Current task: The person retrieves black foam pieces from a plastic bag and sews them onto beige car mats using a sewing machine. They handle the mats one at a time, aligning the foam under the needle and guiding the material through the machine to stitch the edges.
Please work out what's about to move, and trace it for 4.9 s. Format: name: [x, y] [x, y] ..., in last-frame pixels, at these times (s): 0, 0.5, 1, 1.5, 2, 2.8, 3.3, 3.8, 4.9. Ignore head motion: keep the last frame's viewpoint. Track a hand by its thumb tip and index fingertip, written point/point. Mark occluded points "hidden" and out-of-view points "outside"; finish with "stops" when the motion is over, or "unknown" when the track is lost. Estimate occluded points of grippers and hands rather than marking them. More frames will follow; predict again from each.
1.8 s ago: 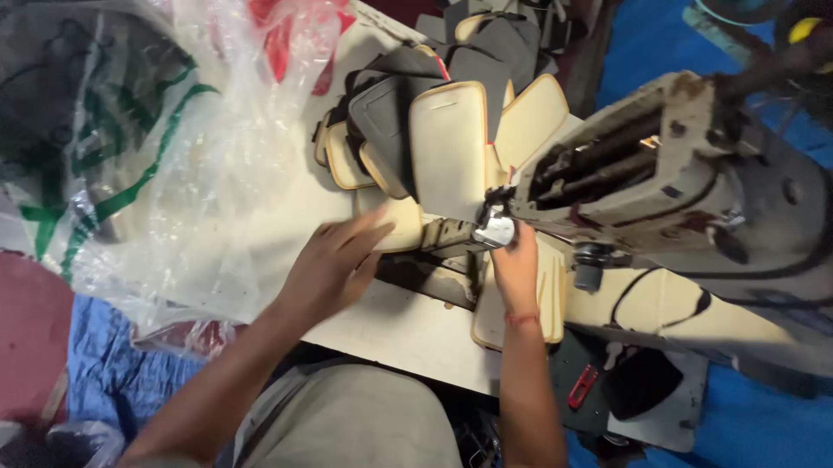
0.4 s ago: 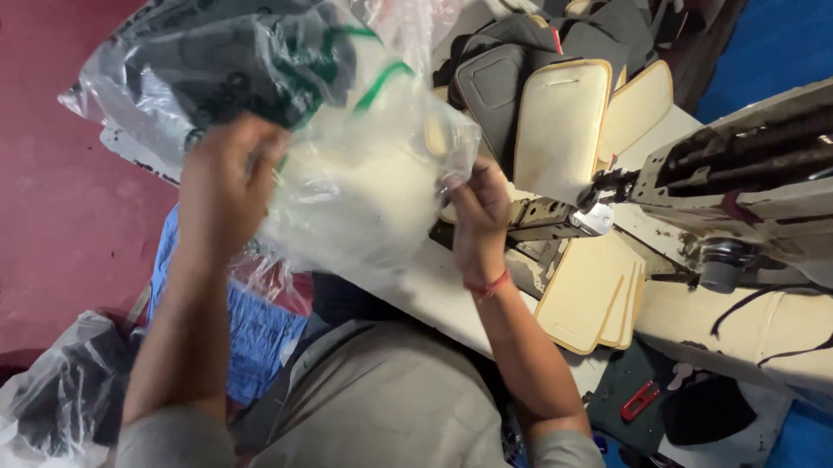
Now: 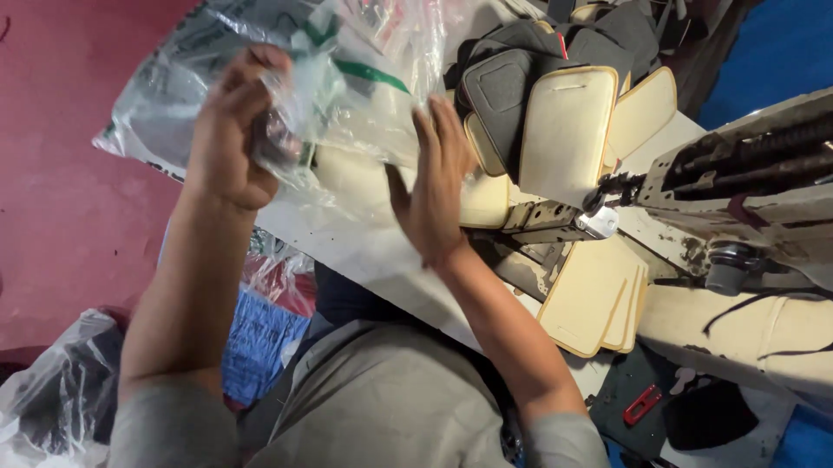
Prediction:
clear plastic bag with green print: [273, 97] [277, 108] [276, 135] [292, 131] [297, 130] [297, 138] [291, 129] [292, 125] [346, 132]
stack of black foam pieces: hidden hidden hidden [250, 156] [250, 156] [250, 156] [283, 172] [284, 180] [365, 223]
left hand: [271, 87]/[268, 80] [201, 194]/[202, 159] [260, 205]/[172, 175] [174, 108]/[177, 103] [228, 204]/[211, 180] [163, 135]/[177, 126] [216, 167]/[223, 161] [209, 167]/[211, 181] [283, 191]/[273, 149]
right hand: [401, 155]/[415, 124] [446, 140]/[429, 130] [436, 140]/[435, 126] [427, 110]/[423, 104] [421, 108]/[417, 112] [342, 259]/[339, 253] [280, 214]/[318, 127] [293, 195]/[319, 127] [408, 254]/[402, 174]

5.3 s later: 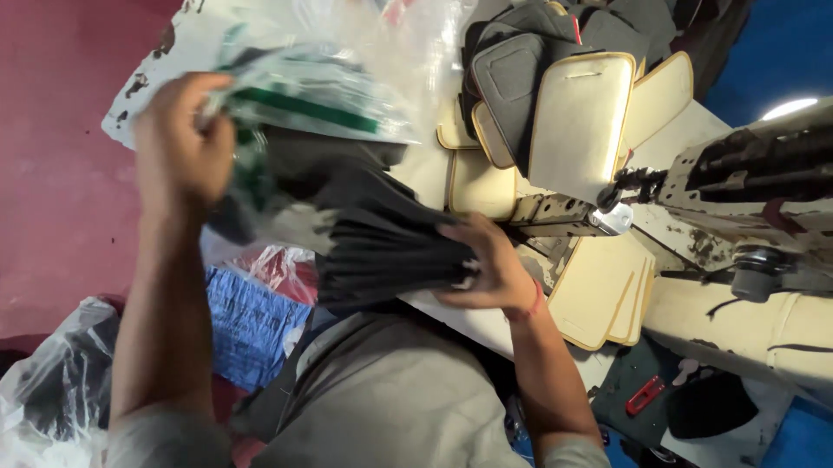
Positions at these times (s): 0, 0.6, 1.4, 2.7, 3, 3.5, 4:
clear plastic bag with green print: [299, 117] [298, 154] stops
stack of black foam pieces: [391, 247] [512, 342] [544, 300] [523, 302] [516, 346] stops
black foam piece: hidden hidden hidden [509, 296] [544, 322] [539, 322] [556, 289]
left hand: [226, 116]/[233, 77] [475, 316]/[506, 257] [510, 335]/[492, 240] [504, 270]/[506, 256] [526, 298]/[532, 286] [512, 304]/[517, 279] [541, 281]/[553, 268]
right hand: [439, 300]/[436, 232] [544, 350]/[551, 331] [550, 338]/[556, 306] [516, 329]/[528, 320] [506, 327]/[521, 295] [516, 333]/[555, 308] [567, 318]/[606, 321]

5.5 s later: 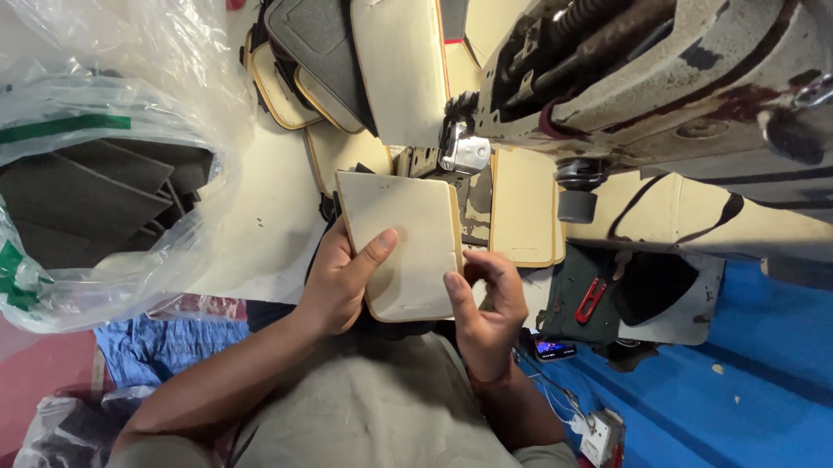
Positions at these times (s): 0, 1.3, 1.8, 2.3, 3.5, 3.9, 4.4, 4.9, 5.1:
beige mat with tan edging: [401, 247] [391, 210] [392, 203] [396, 196] [397, 172] [400, 133] [403, 83] [345, 88] [334, 109]
left hand: [389, 236]/[398, 210] [382, 190]/[386, 164] [380, 179]/[389, 158] [380, 190]/[385, 158] [386, 227]/[390, 185] [393, 184]/[400, 154] [394, 137]/[402, 106] [377, 138]/[382, 119] [368, 154]/[369, 128]
right hand: [451, 275]/[467, 255] [743, 263]/[780, 264] [719, 265]/[739, 262] [430, 273]/[418, 263] [442, 254]/[418, 253] [447, 218]/[427, 227] [446, 195]/[426, 204] [384, 260]/[379, 257] [387, 263]/[382, 260]

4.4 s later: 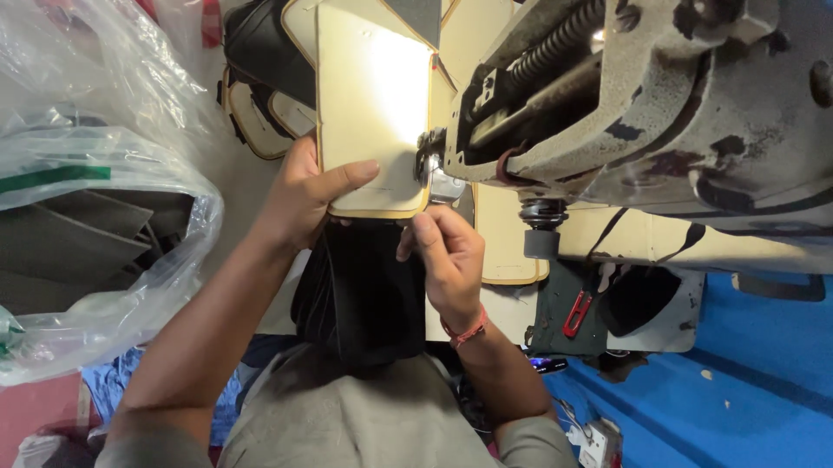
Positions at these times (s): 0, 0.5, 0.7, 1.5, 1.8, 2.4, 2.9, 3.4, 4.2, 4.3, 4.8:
beige mat with tan edging: [374, 117] [318, 124] [307, 145] [330, 196] [328, 186] [334, 164] [330, 170] [342, 180] [359, 217] [364, 221] [366, 223]
left hand: [370, 167]/[378, 134] [355, 167]/[360, 147] [346, 183]/[348, 156] [365, 217]/[354, 193] [370, 206]/[356, 187] [369, 179]/[362, 164] [338, 176]/[346, 165] [334, 191]/[353, 182] [370, 181]/[367, 134] [363, 181]/[355, 136] [358, 186]/[339, 140]
right hand: [425, 219]/[406, 229] [368, 284]/[364, 281] [372, 286]/[367, 283] [366, 303]/[365, 295] [368, 301]/[369, 298] [366, 309]/[367, 299] [366, 307]/[368, 297] [370, 313]/[373, 297] [387, 283]/[383, 247] [393, 291]/[377, 254] [394, 271]/[372, 257]

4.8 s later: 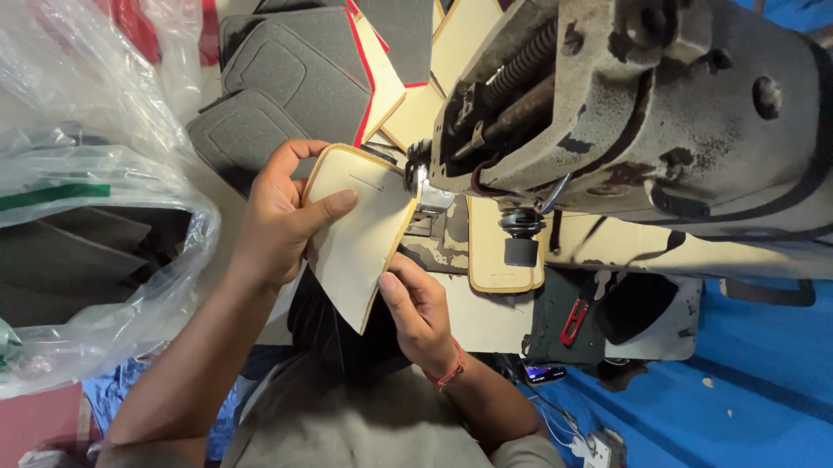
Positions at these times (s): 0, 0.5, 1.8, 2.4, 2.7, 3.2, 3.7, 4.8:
beige mat with tan edging: [358, 231] [364, 236] [372, 207] [370, 171] [372, 148] [378, 105] [376, 83] [411, 102]
beige mat with gray foam backing: [247, 133] [247, 133] [247, 133] [247, 133] [247, 133] [247, 133] [247, 133] [316, 131]
left hand: [349, 196]/[331, 151] [353, 202]/[332, 165] [372, 231]/[344, 173] [369, 198]/[339, 139] [372, 172]/[337, 114] [376, 133]/[335, 69] [369, 112]/[343, 56] [306, 104]/[295, 110]
right hand: [385, 279]/[364, 265] [403, 289]/[381, 281] [422, 286]/[402, 293] [421, 252]/[405, 267] [422, 227]/[408, 245] [676, 301]/[688, 293] [721, 285]/[737, 274] [688, 274]/[727, 280]

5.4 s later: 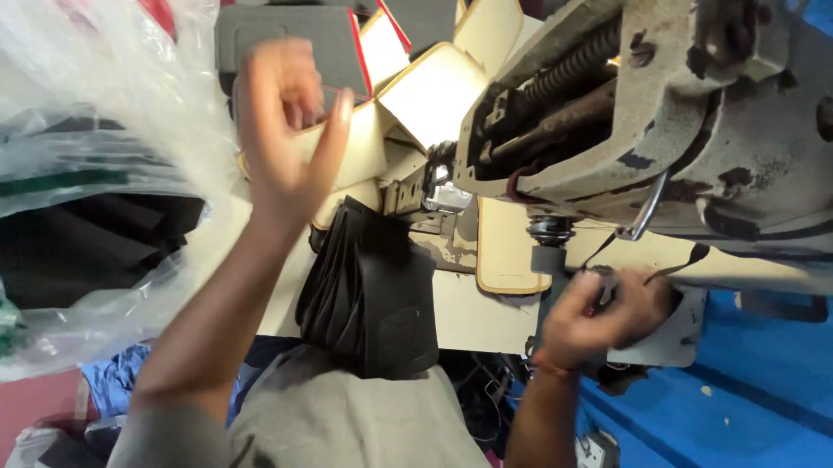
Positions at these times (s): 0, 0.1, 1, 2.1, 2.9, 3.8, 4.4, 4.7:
black foam piece: [398, 302] [398, 302] [382, 315] hidden hidden hidden hidden hidden
beige mat with tan edging: [508, 247] [508, 247] [505, 259] [379, 307] [367, 265] [366, 244] [367, 236] [364, 234]
left hand: [350, 108]/[316, 88] [371, 246]/[345, 246] [364, 299]/[354, 280] [358, 274]/[365, 250] [355, 228]/[357, 206] [353, 201]/[360, 170] [349, 217]/[354, 182] [363, 271]/[365, 239]
right hand: [595, 272]/[628, 268] [518, 265]/[559, 252] [527, 269]/[530, 259] [427, 324]/[438, 313] [426, 290]/[416, 298] [655, 281]/[706, 285] [410, 307]/[401, 296] [407, 307]/[396, 298]

